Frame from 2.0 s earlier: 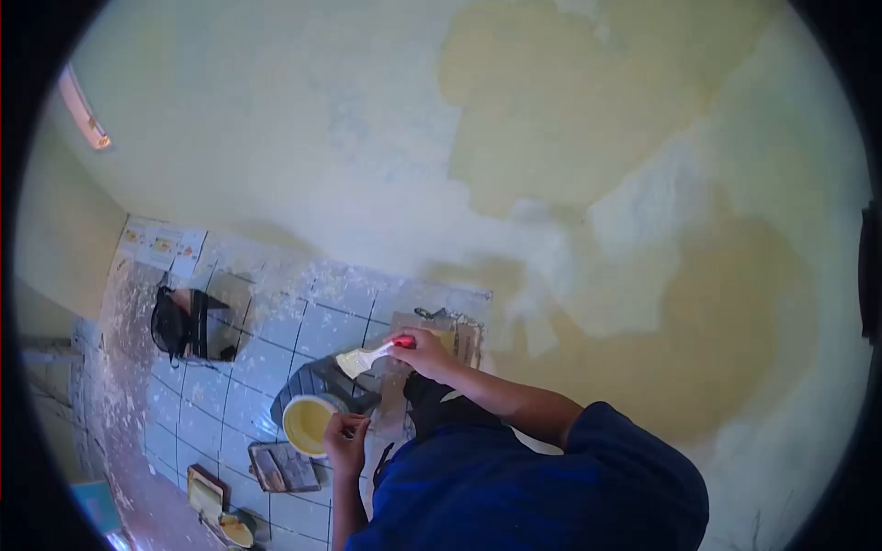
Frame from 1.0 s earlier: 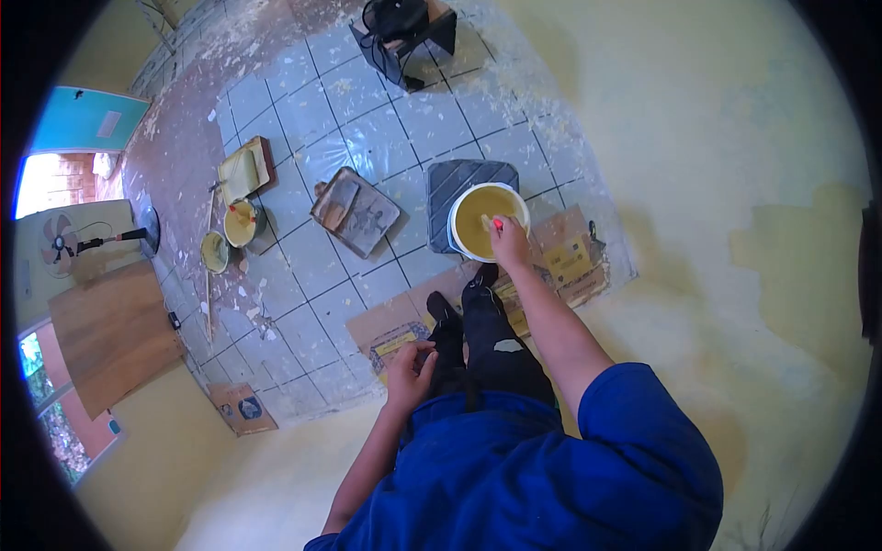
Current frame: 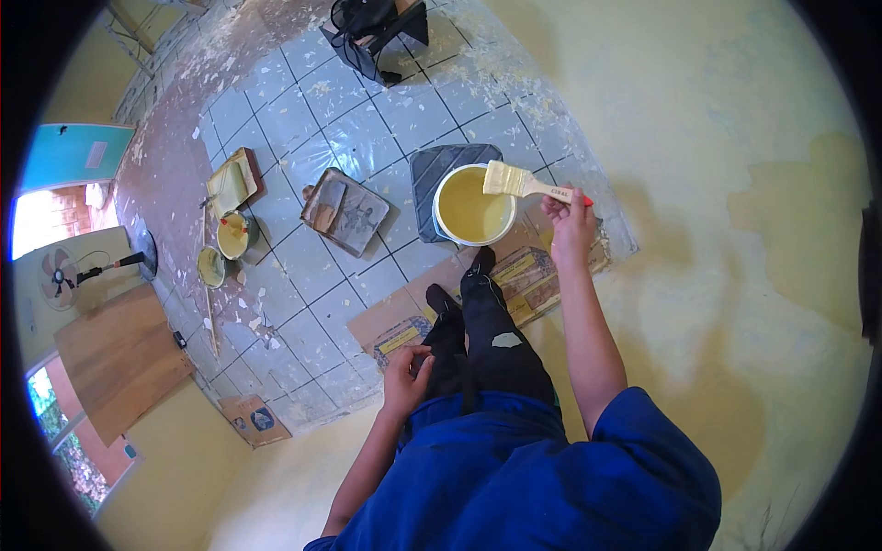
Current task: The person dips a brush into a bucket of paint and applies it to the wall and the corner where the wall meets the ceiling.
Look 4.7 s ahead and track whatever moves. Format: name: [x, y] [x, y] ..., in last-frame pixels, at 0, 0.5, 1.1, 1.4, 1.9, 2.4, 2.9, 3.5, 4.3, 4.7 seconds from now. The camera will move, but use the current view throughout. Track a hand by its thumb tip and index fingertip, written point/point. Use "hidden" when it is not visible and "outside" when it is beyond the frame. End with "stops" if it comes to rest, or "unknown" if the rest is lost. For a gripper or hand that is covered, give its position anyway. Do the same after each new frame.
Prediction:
paintbrush with red-tipped wooden handle: [531, 185] [501, 214] [484, 220] [485, 213] [488, 212] [500, 212] [546, 208] [833, 286] hidden hidden
left hand: [430, 360]/[427, 354] [422, 368]/[416, 361] [417, 378]/[412, 372] [418, 378]/[413, 372] [414, 376]/[409, 369] [419, 381]/[416, 373] [440, 357]/[437, 350] [678, 242]/[672, 235] [737, 193]/[734, 190] [819, 197]/[823, 198]
right hand: [580, 191]/[563, 189] [515, 216]/[515, 210] [496, 224]/[497, 216] [495, 219]/[495, 210] [499, 221]/[500, 210] [534, 213]/[527, 212] [568, 231]/[560, 228] [823, 308]/[824, 293] unknown

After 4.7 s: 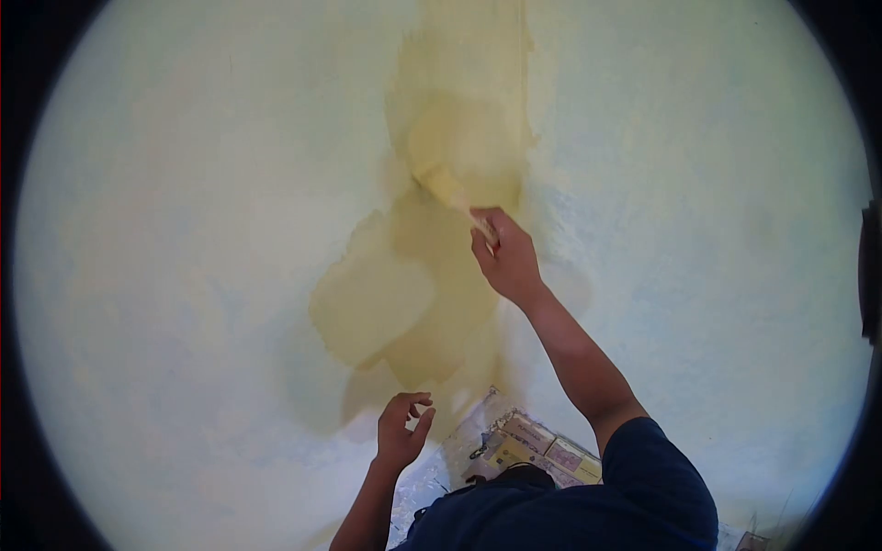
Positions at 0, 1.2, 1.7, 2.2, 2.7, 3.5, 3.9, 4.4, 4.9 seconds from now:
paintbrush with red-tipped wooden handle: [459, 204] [385, 224] [369, 182] [315, 102] [318, 143] [326, 30] [369, 197] [400, 231] [429, 262]
left hand: [433, 411]/[427, 398] [430, 398]/[425, 386] [449, 396]/[443, 386] [459, 393]/[454, 381] [467, 392]/[462, 382] [477, 393]/[470, 382] [478, 390]/[469, 380] [477, 393]/[468, 382] [477, 399]/[468, 391]
right hand: [478, 231]/[480, 214] [406, 238]/[405, 226] [395, 189]/[390, 177] [348, 107]/[341, 111] [344, 133]/[342, 131] [368, 60]/[353, 49] [409, 209]/[394, 196] [417, 81]/[423, 74] [456, 277]/[446, 260]

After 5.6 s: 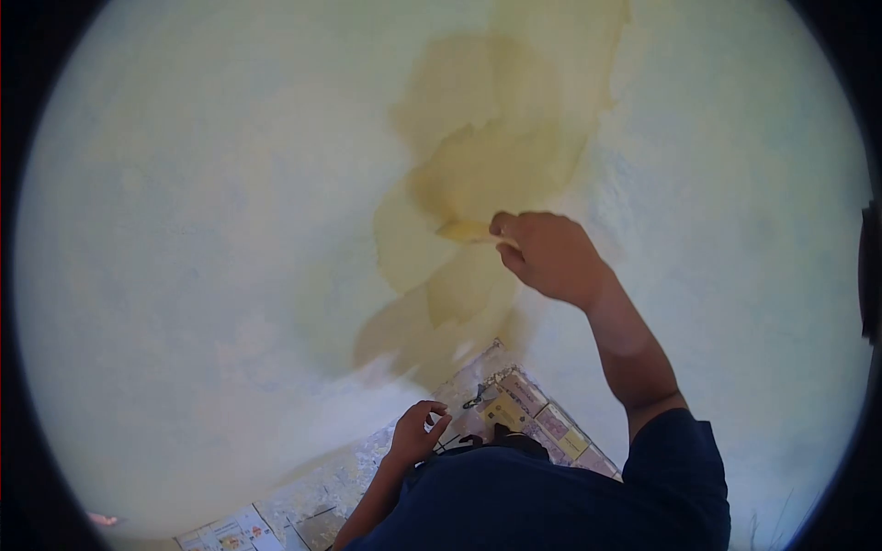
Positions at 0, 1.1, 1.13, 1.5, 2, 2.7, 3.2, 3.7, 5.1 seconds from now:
paintbrush with red-tipped wooden handle: [480, 234] [500, 104] [500, 113] [504, 104] [517, 89] [475, 138] [471, 124] [506, 169] [399, 48]
left hand: [449, 420]/[443, 410] [439, 411]/[433, 401] [437, 411]/[432, 402] [433, 410]/[428, 400] [427, 408]/[422, 399] [425, 405]/[421, 396] [421, 403]/[418, 395] [420, 402]/[416, 392] [415, 402]/[411, 391]
right hand: [508, 249]/[504, 232] [533, 124]/[531, 110] [530, 134]/[528, 120] [536, 128]/[536, 111] [545, 123]/[549, 104] [507, 147]/[507, 132] [498, 134]/[497, 120] [542, 154]/[545, 146] [445, 34]/[449, 19]

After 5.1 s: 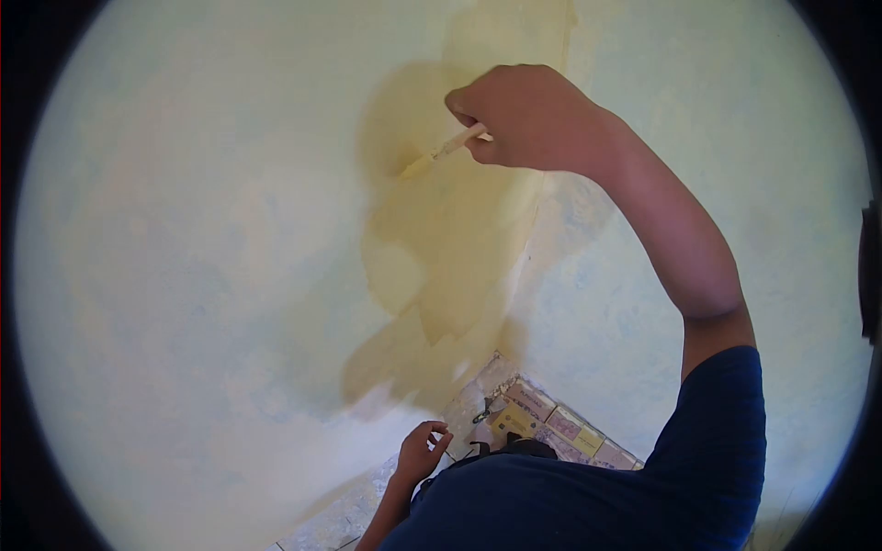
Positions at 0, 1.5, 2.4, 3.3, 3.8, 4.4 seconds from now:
paintbrush with red-tipped wooden handle: [444, 150] hidden hidden [584, 391] [465, 481] outside
left hand: [451, 437]/[444, 429] [458, 433]/[448, 427] [468, 434]/[458, 428] [436, 422]/[440, 425] [411, 465]/[405, 467] [495, 550]/[491, 550]
right hand: [487, 140]/[489, 122] [332, 269]/[327, 269] [351, 275]/[338, 271] [579, 406]/[585, 407] [463, 493]/[471, 482] outside

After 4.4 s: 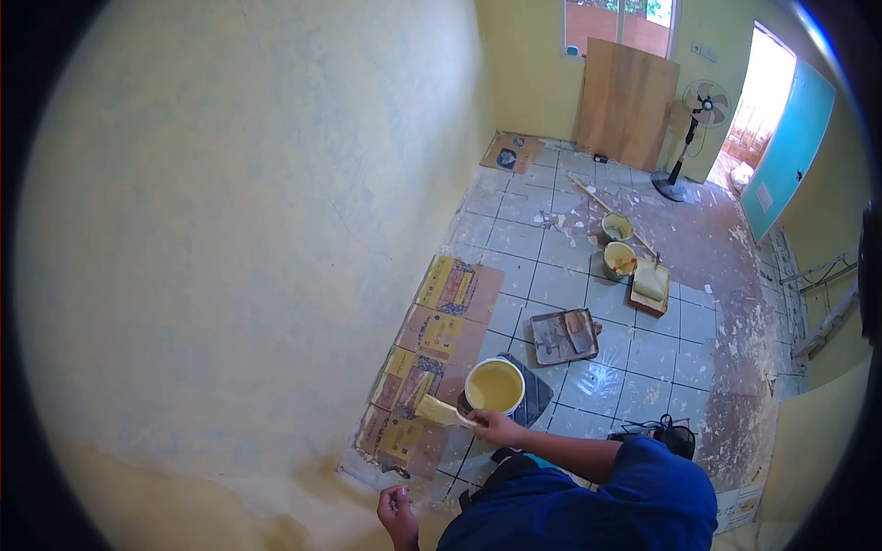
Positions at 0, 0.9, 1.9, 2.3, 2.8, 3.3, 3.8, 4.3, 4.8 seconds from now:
paintbrush with red-tipped wooden handle: [453, 417] [486, 388] [492, 386] [503, 373] [497, 370] [489, 376] [485, 385] [504, 372] [516, 375]
left hand: [400, 490]/[404, 491] [428, 510]/[425, 505] [429, 507]/[427, 503] [433, 503]/[432, 499] [437, 496]/[437, 491] [432, 503]/[433, 499] [440, 510]/[440, 505] [431, 518]/[432, 512] [436, 510]/[437, 506]
right hand: [473, 429]/[465, 424] [487, 389]/[488, 384] [488, 382]/[493, 380] [507, 362]/[507, 367] [501, 357]/[504, 359] [492, 372]/[492, 370] [484, 383]/[488, 380] [512, 355]/[511, 361] [536, 359]/[532, 367]

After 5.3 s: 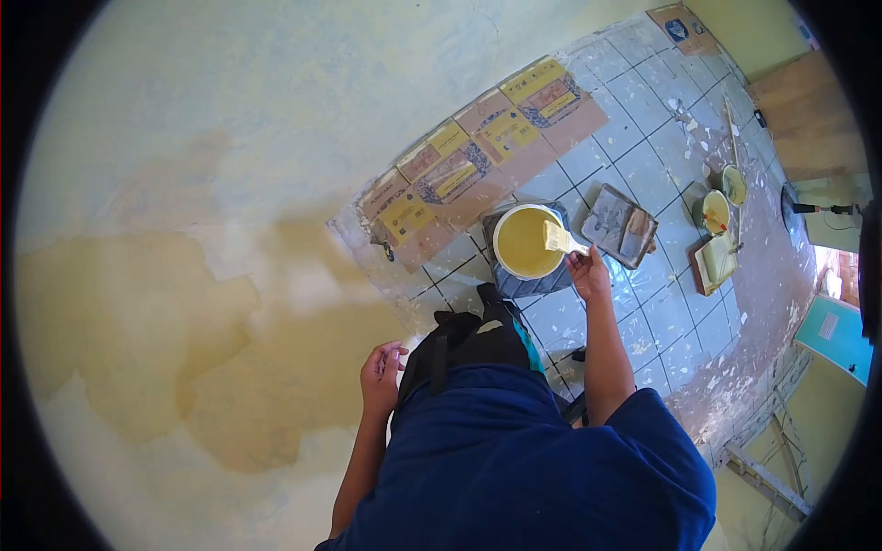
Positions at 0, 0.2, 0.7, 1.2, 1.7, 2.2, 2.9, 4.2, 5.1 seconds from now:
paintbrush with red-tipped wooden handle: [571, 244] [567, 239] [419, 194] [189, 315] [221, 283] [274, 227] [313, 218] [328, 223] [290, 219]
left hand: [395, 352]/[400, 344] [395, 357]/[399, 350] [355, 384]/[359, 373] [304, 420]/[307, 409] [295, 423]/[297, 415] [274, 343]/[278, 336] [305, 287]/[309, 283] [337, 253]/[332, 253] [341, 253]/[335, 252]
right hand: [595, 244]/[581, 248] [590, 242]/[579, 244] [463, 182]/[444, 185] [198, 288]/[197, 298] [236, 262]/[232, 271] [290, 205]/[286, 213] [327, 207]/[324, 210] [328, 217]/[328, 216] [294, 208]/[292, 210]

